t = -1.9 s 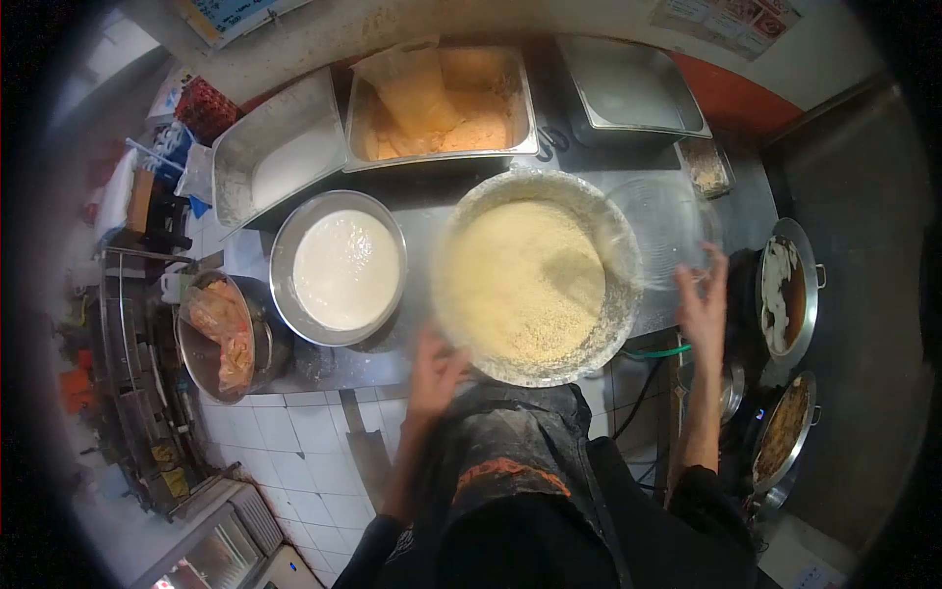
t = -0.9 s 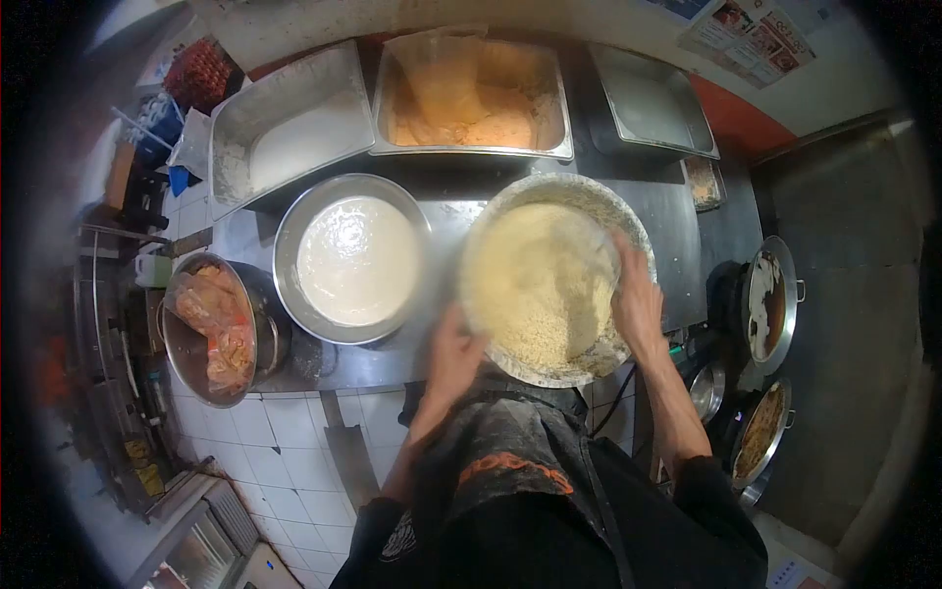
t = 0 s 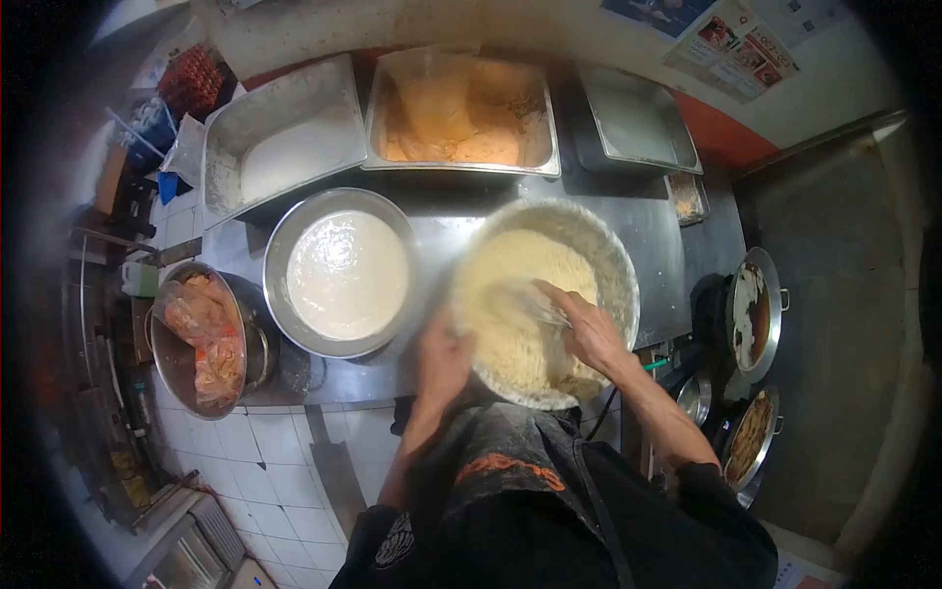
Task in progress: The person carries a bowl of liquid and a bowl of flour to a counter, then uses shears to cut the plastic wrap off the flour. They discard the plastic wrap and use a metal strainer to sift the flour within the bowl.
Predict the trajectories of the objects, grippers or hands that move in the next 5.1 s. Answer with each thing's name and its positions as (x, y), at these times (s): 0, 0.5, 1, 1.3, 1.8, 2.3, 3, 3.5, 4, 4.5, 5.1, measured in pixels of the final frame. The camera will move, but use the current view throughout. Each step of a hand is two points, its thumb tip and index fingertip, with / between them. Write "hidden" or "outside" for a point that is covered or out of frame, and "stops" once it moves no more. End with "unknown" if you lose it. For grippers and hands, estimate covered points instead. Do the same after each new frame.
metal wire strainer with handle: (521, 306) (568, 309) (572, 315) (568, 321) (556, 316) (522, 309) (508, 272) (504, 259) (523, 260) (531, 260) (521, 294)
left hand: (474, 329)/(459, 291) (472, 335)/(455, 300) (476, 332)/(454, 299) (476, 332)/(454, 300) (461, 299)/(446, 274) (449, 282)/(436, 268) (444, 284)/(436, 268) (445, 272)/(438, 256) (448, 263)/(443, 247) (448, 260)/(442, 241) (461, 310)/(444, 294)
right hand: (572, 311)/(544, 274) (609, 315)/(593, 279) (597, 344)/(591, 312) (584, 353)/(578, 325) (613, 320)/(581, 277) (586, 300)/(545, 274) (554, 284)/(524, 250) (549, 277)/(527, 241) (566, 272)/(542, 236) (562, 265)/(546, 232) (573, 303)/(548, 267)

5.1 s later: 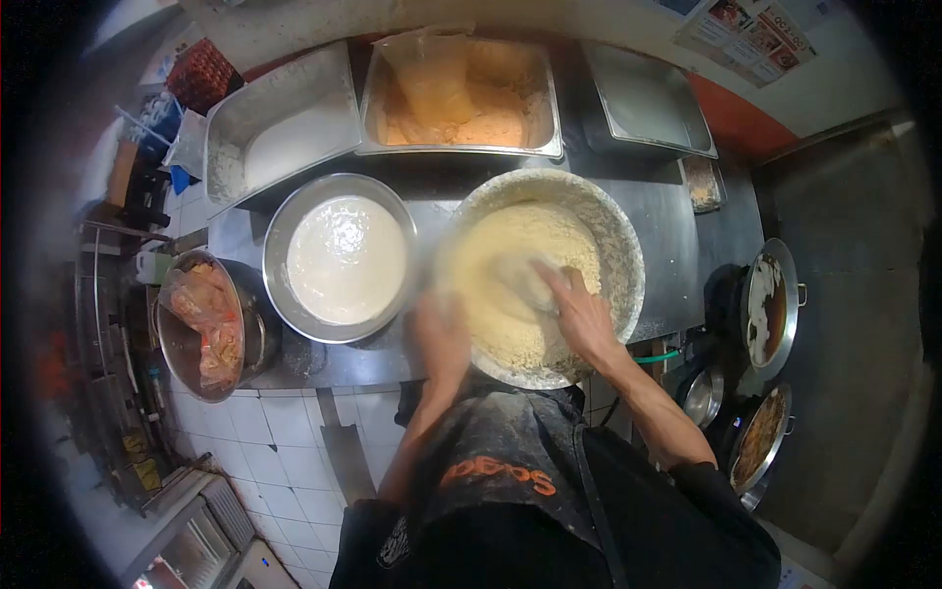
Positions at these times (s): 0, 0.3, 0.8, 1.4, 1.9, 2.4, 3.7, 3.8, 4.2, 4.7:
large metal bowl of flour: (540, 278) (542, 279) (539, 280) (553, 292) (556, 289) (541, 281) (543, 279) stops
metal wire strainer with handle: (520, 280) (562, 226) (579, 238) (576, 302) (557, 323) (550, 296) (500, 292) (515, 295) (516, 301) (558, 286)
left hand: (456, 295)/(440, 279) (457, 296)/(435, 271) (457, 302)/(437, 280) (477, 314)/(470, 309) (482, 312)/(476, 308) (458, 322)/(451, 319) (443, 246)/(438, 239) (445, 245)/(438, 238) (448, 241)/(448, 236) (452, 252)/(447, 241)
right hand: (574, 290)/(548, 252) (590, 256)/(591, 214) (618, 262)/(601, 220) (597, 333)/(594, 309) (566, 350)/(568, 348) (589, 327)/(592, 286) (551, 298)/(510, 276) (560, 294)/(522, 272) (566, 299)/(530, 273) (600, 305)/(590, 266)

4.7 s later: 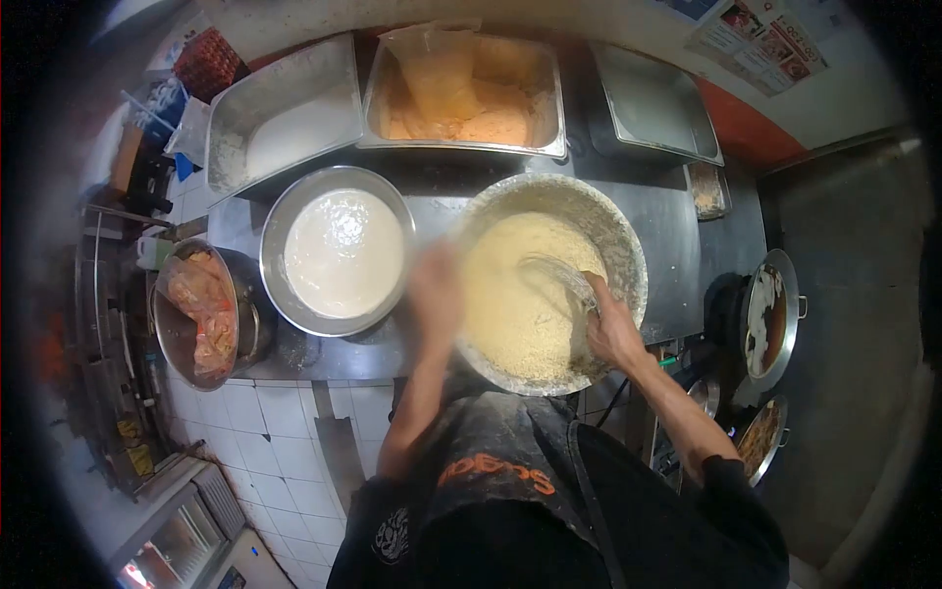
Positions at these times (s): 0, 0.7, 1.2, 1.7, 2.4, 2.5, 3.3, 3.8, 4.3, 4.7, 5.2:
metal wire strainer with handle: (556, 289) (550, 254) (543, 272) (531, 288) (552, 292) (561, 286) (562, 286) (554, 290) (546, 300) (554, 290) (543, 290)
left hand: (450, 249)/(446, 239) (451, 253)/(445, 243) (452, 252)/(446, 241) (449, 256)/(441, 245) (445, 273)/(437, 258) (444, 275)/(436, 261) (431, 294)/(426, 278) (423, 306)/(419, 291) (417, 309)/(418, 297) (415, 316)/(420, 305) (428, 335)/(426, 324)
right hand: (598, 309)/(589, 270) (591, 275)/(576, 232) (561, 308)/(557, 277) (561, 319)/(567, 310) (585, 328)/(583, 308) (584, 327)/(584, 307) (585, 330)/(588, 307) (582, 329)/(584, 308) (582, 332)/(580, 309) (586, 328)/(586, 307) (584, 325)/(582, 302)

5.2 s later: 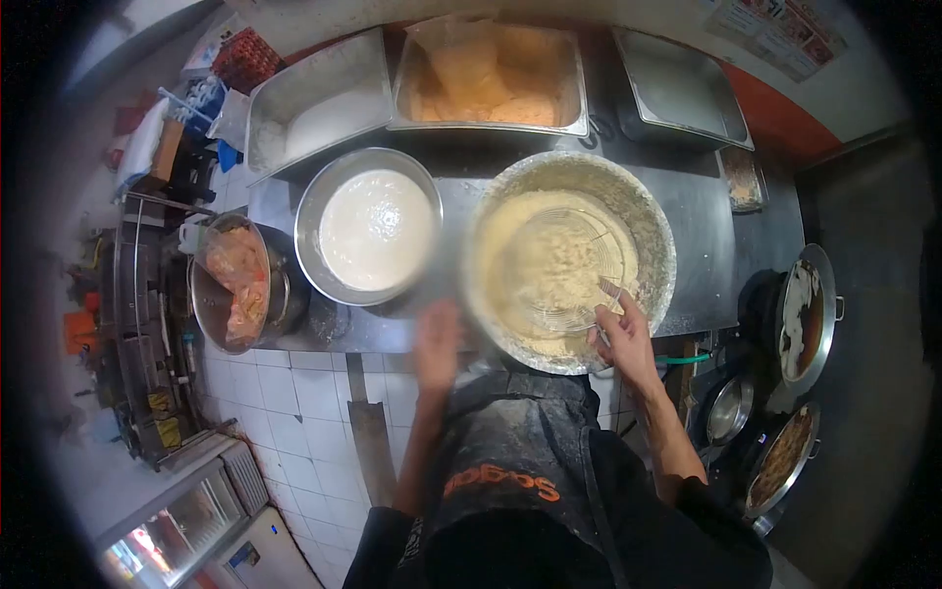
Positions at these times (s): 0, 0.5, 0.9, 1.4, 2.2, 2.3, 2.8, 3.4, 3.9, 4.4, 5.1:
large metal bowl of flour: (568, 264) (567, 264) (567, 266) (462, 377) (269, 459) (267, 459) (232, 434) (187, 401) (177, 387) (168, 375) (169, 379)
metal wire strainer with handle: (565, 265) (558, 272) (573, 264) (445, 373) (197, 388) (192, 360) (245, 276) (256, 256) (240, 247) (146, 322) (180, 356)
left hand: (450, 307)/(451, 298) (529, 334)/(500, 314) (534, 346)/(520, 326) (441, 456)/(432, 434) (310, 502)/(307, 495) (317, 498)/(313, 492) (265, 470)/(270, 468) (209, 450)/(212, 447) (200, 439)/(199, 433) (184, 421)/(186, 415) (176, 418)/(179, 409)
right hand: (604, 301)/(605, 279) (601, 299)/(600, 275) (605, 302)/(605, 277) (486, 402)/(486, 369) (214, 395)/(216, 386) (208, 371)/(211, 360) (246, 281)/(251, 257) (258, 266)/(260, 247) (249, 271)/(246, 248) (149, 324)/(146, 310) (183, 341)/(176, 337)

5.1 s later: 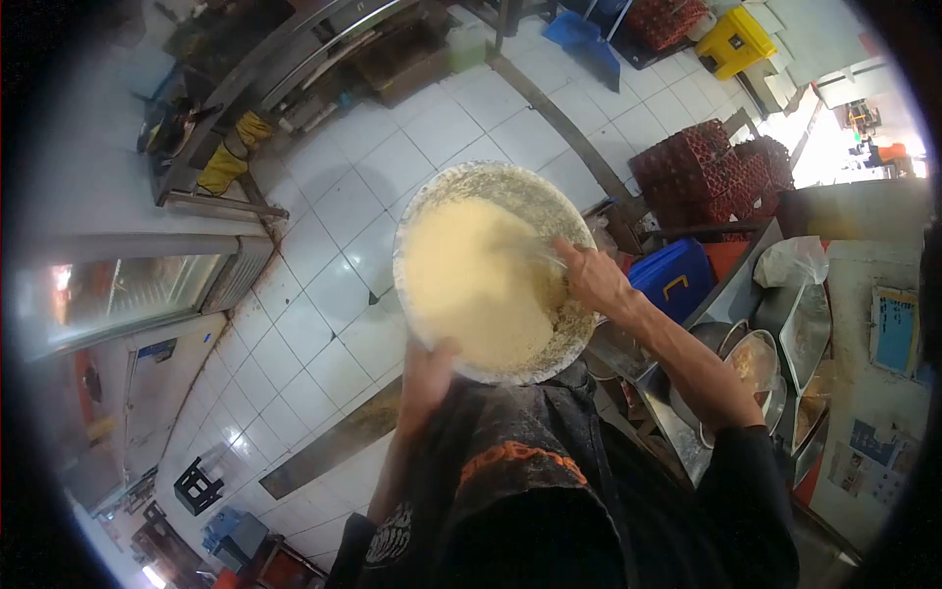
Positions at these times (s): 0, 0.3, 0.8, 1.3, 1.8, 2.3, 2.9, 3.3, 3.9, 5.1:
large metal bowl of flour: (497, 274) (510, 269) (511, 259) (514, 253) (519, 250) (518, 251) (515, 255) (512, 257) (508, 259) (504, 262)
metal wire strainer with handle: (523, 250) (538, 274) (524, 274) (515, 269) (525, 269) (537, 263) (538, 265) (536, 267) (536, 267) (544, 245)
left hand: (453, 342)/(443, 313) (458, 334)/(433, 302) (456, 334)/(447, 310) (463, 328)/(455, 306) (466, 328)/(462, 312) (467, 332)/(459, 307) (463, 335)/(451, 312) (461, 339)/(451, 313) stops
right hand: (575, 267)/(557, 235) (572, 295)/(571, 263) (546, 311)/(535, 304) (553, 283)/(558, 274) (577, 273)/(576, 264) (590, 268)/(586, 249) (595, 267)/(594, 244) (590, 268)/(588, 249) (590, 268)/(591, 246) (583, 269)/(585, 239)

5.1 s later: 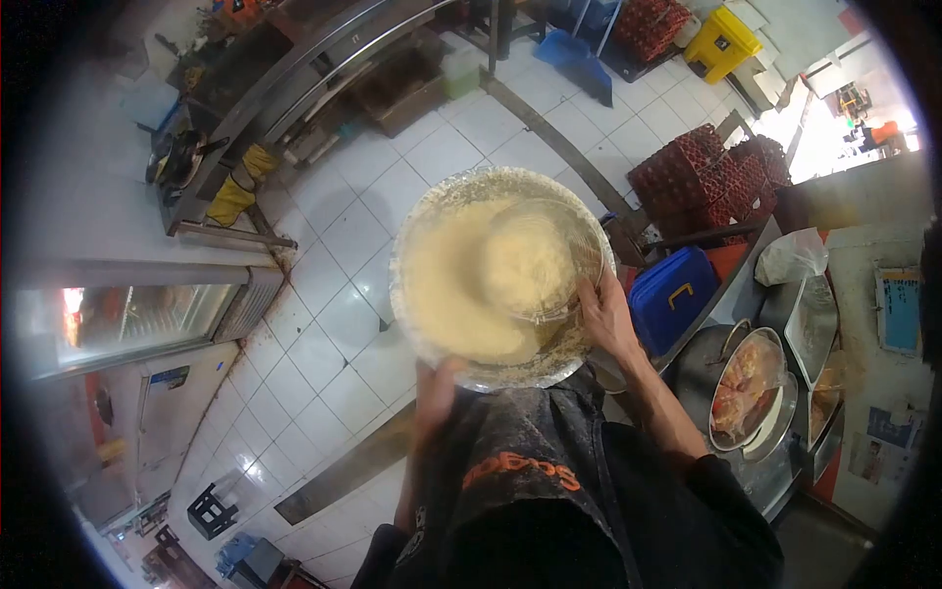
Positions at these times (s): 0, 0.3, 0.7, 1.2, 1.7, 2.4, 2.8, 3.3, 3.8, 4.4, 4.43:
large metal bowl of flour: (503, 280) (503, 279) (504, 277) (501, 278) (490, 283) (479, 286) (481, 285) (497, 279) (501, 278) stops
metal wire strainer with handle: (540, 261) (534, 277) (536, 261) (533, 270) (675, 238) (651, 257) (658, 253) (597, 228) (488, 315) (514, 234) (522, 232)
left hand: (459, 359)/(451, 334) (459, 359)/(450, 335) (461, 359)/(453, 336) (446, 356)/(462, 352) (450, 364)/(447, 355) (445, 367)/(430, 353) (445, 368)/(434, 355) (457, 358)/(451, 350) stops
right hand: (579, 282)/(580, 252) (582, 279)/(585, 248) (580, 281)/(579, 250) (584, 285)/(582, 253) (677, 265)/(704, 248) (655, 280)/(668, 256) (655, 280)/(673, 262) (629, 258)/(646, 231) (539, 327)/(518, 280) (570, 262)/(540, 217) (572, 258)/(543, 213)

